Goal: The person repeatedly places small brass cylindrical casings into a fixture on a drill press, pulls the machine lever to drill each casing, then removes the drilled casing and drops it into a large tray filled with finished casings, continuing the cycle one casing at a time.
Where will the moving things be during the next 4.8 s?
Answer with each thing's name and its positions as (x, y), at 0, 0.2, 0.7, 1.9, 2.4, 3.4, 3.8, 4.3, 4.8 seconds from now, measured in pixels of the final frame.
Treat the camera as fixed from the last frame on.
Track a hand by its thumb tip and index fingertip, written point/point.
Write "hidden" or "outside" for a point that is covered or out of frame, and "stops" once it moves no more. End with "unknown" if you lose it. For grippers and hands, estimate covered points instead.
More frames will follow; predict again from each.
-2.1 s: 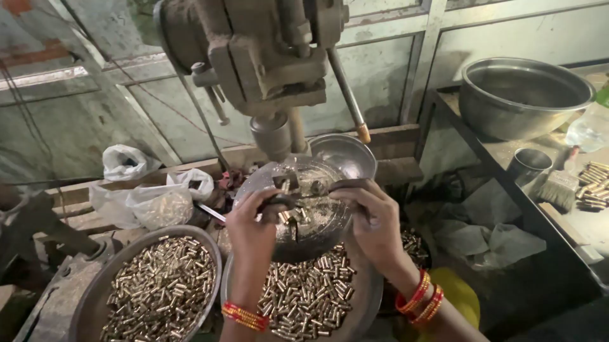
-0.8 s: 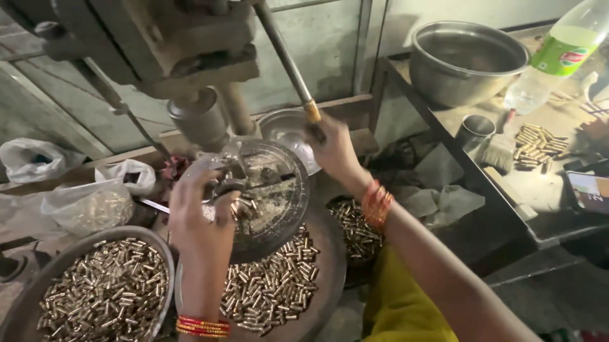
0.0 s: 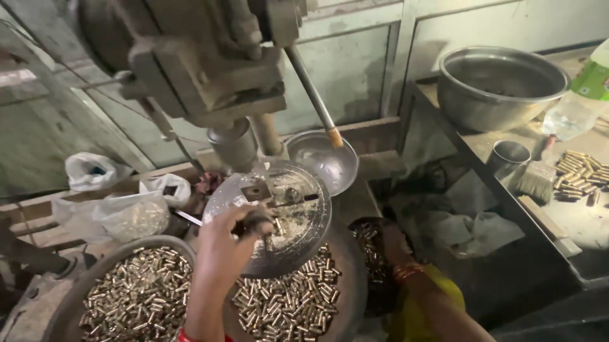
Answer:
drill press lever with orange tip: (314, 97) (314, 97) (314, 97) (314, 97) (314, 97) (325, 89) (315, 92) stops
round dark metal casing holder: (255, 224) (245, 239) (227, 233) (277, 237) (256, 202) (260, 200) (259, 204) (242, 226) (270, 229)
left hand: (269, 229)/(266, 209) (255, 242)/(257, 225) (236, 234)/(233, 221) (278, 239)/(282, 221) (251, 211)/(254, 190) (261, 208)/(234, 182) (265, 208)/(263, 189) (253, 232)/(249, 214) (272, 233)/(279, 214)
right hand: (375, 222)/(371, 228) (385, 241)/(384, 227) (374, 242)/(373, 239) (303, 223)/(291, 213) (334, 232)/(304, 217) (323, 109)/(322, 92) (369, 244)/(371, 239) (375, 230)/(374, 224) (310, 216)/(304, 208)

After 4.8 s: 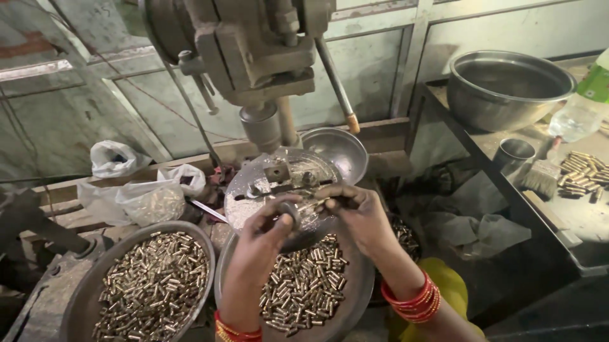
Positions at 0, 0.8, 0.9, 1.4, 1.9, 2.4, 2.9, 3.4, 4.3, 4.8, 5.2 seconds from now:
drill press lever with orange tip: (337, 85) (337, 85) (337, 85) (342, 48) (342, 80) (342, 80) (342, 80) (342, 80) (342, 80) (341, 41) (340, 77)
round dark metal casing holder: (288, 214) (279, 187) (279, 187) (283, 193) (277, 180) (274, 188) (260, 206) (284, 209) (282, 184) (284, 186) (276, 181)
small brass casing: hidden hidden hidden hidden hidden hidden (350, 197) (299, 199) hidden hidden hidden
left hand: (291, 217)/(296, 200) (277, 193)/(277, 175) (274, 191)/(267, 175) (288, 194)/(257, 157) (283, 185)/(276, 165) (284, 190)/(279, 173) (268, 210)/(269, 197) (285, 210)/(287, 197) (286, 190)/(267, 151) (286, 190)/(261, 156) (272, 187)/(266, 167)
right hand: (325, 204)/(319, 196) (337, 206)/(321, 197) (346, 185)/(339, 170) (321, 58)/(342, 35) (354, 169)/(352, 166) (388, 244)/(385, 240) (359, 199)/(357, 190) (308, 201)/(301, 186) (351, 117)/(362, 80) (320, 55)/(336, 25) (352, 152)/(349, 146)

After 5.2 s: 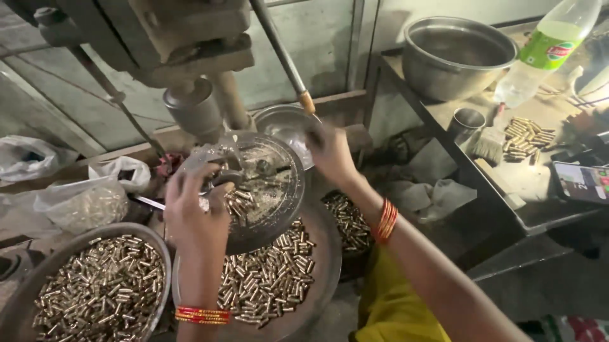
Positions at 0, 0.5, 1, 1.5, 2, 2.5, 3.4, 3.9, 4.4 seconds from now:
round dark metal casing holder: (225, 180) (219, 183) (214, 199) (244, 200) (229, 193) (230, 177) (224, 170) (224, 177) (207, 199)
small brass casing: hidden hidden (312, 174) (261, 187) (237, 174) hidden hidden hidden hidden
left hand: (221, 186)/(210, 165) (219, 190)/(225, 168) (221, 202)/(224, 188) (240, 200)/(250, 192) (239, 199)/(229, 181) (226, 181)/(203, 163) (222, 179)/(197, 152) (227, 182)/(226, 159) (217, 204)/(211, 187)
right hand: (308, 136)/(305, 129) (347, 225)/(345, 221) (323, 176)/(310, 164) (292, 189)/(265, 175) (275, 190)/(263, 171) (305, 163)/(294, 150) (289, 92)/(284, 82) (326, 215)/(329, 213) (335, 193)/(333, 186)

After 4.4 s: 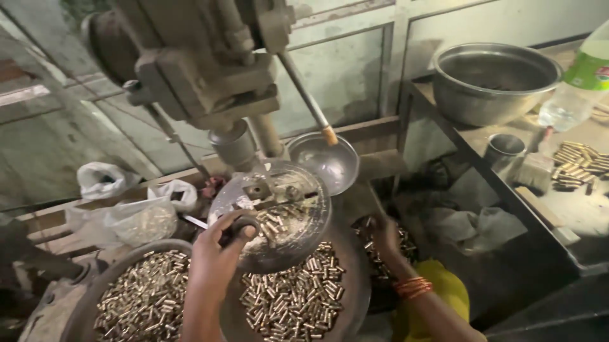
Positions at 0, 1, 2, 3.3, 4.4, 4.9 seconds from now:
drill press lever with orange tip: (307, 98) (307, 98) (320, 73) (316, 95) (316, 95) (317, 64)
round dark metal casing holder: (245, 226) (263, 220) (267, 215) (246, 228) (263, 202) (266, 205)
left hand: (254, 231)/(250, 215) (261, 221)/(271, 211) (276, 216)/(240, 179) (253, 231)/(253, 218) (255, 212)/(252, 194) (269, 210)/(243, 171)
right hand: (371, 222)/(369, 214) (295, 213)/(275, 200) (310, 84)/(316, 55) (374, 208)/(375, 196) (327, 208)/(303, 196) (308, 79)/(319, 48)

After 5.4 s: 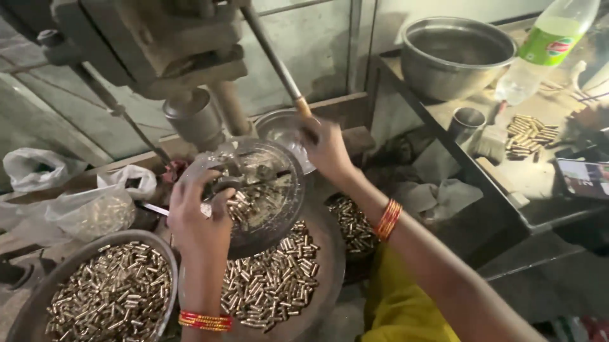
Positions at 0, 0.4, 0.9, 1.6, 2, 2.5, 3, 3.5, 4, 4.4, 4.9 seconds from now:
drill press lever with orange tip: (278, 65) (277, 63) (277, 63) (277, 63) (277, 63) (277, 63) (278, 18) (278, 60) stops
round dark metal casing holder: (225, 186) (226, 191) (215, 214) (245, 202) (218, 195) (228, 187) (229, 190) (230, 184) (228, 191) (229, 186) (211, 207)
small brass casing: hidden hidden (328, 178) (259, 195) (226, 178) hidden hidden hidden hidden hidden hidden
left hand: (225, 192)/(210, 170) (224, 197)/(231, 174) (223, 219)/(219, 201) (245, 206)/(263, 205) (228, 199)/(219, 182) (231, 188)/(187, 153) (237, 192)/(199, 154) (235, 188)/(231, 170) (236, 194)/(230, 174) (240, 188)/(235, 170) (223, 211)/(208, 194)
right hand: (299, 133)/(297, 125) (339, 212)/(340, 208) (338, 179)/(334, 173) (281, 191)/(261, 188) (287, 201)/(266, 189) (281, 108)/(299, 61) (276, 30)/outside (335, 196)/(328, 189) (323, 210)/(320, 205) (330, 202)/(327, 198) (344, 208)/(342, 201)

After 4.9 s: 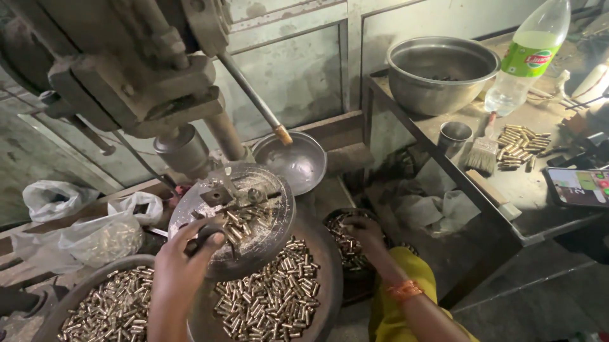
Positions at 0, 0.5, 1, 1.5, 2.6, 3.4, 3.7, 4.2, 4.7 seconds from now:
drill press lever with orange tip: (254, 97) (254, 97) (254, 97) (254, 97) (265, 48) (252, 101) stops
round dark metal casing holder: (210, 235) (244, 246) (251, 251) (227, 230) (227, 223) (220, 214) (218, 213) (235, 244) (233, 234)
small brass casing: (348, 228) (307, 234) (270, 238) (234, 211) hidden hidden hidden hidden hidden
small brass casing: hidden hidden hidden hidden hidden hidden hidden (276, 220) (243, 220)
left hand: (221, 238)/(208, 222) (250, 249)/(255, 232) (253, 252)/(261, 233) (233, 235)/(226, 216) (238, 223)/(201, 186) (226, 217)/(222, 199) (228, 217)/(225, 202) (234, 246)/(243, 228) (239, 236)/(239, 224)
right hand: (347, 230)/(346, 224) (311, 226)/(303, 221) (281, 235)/(277, 230) (283, 239)/(275, 218) (262, 73)/(265, 35) (348, 243)/(352, 243) (347, 231)/(347, 224) (283, 223)/(273, 213) (272, 227)/(254, 210)

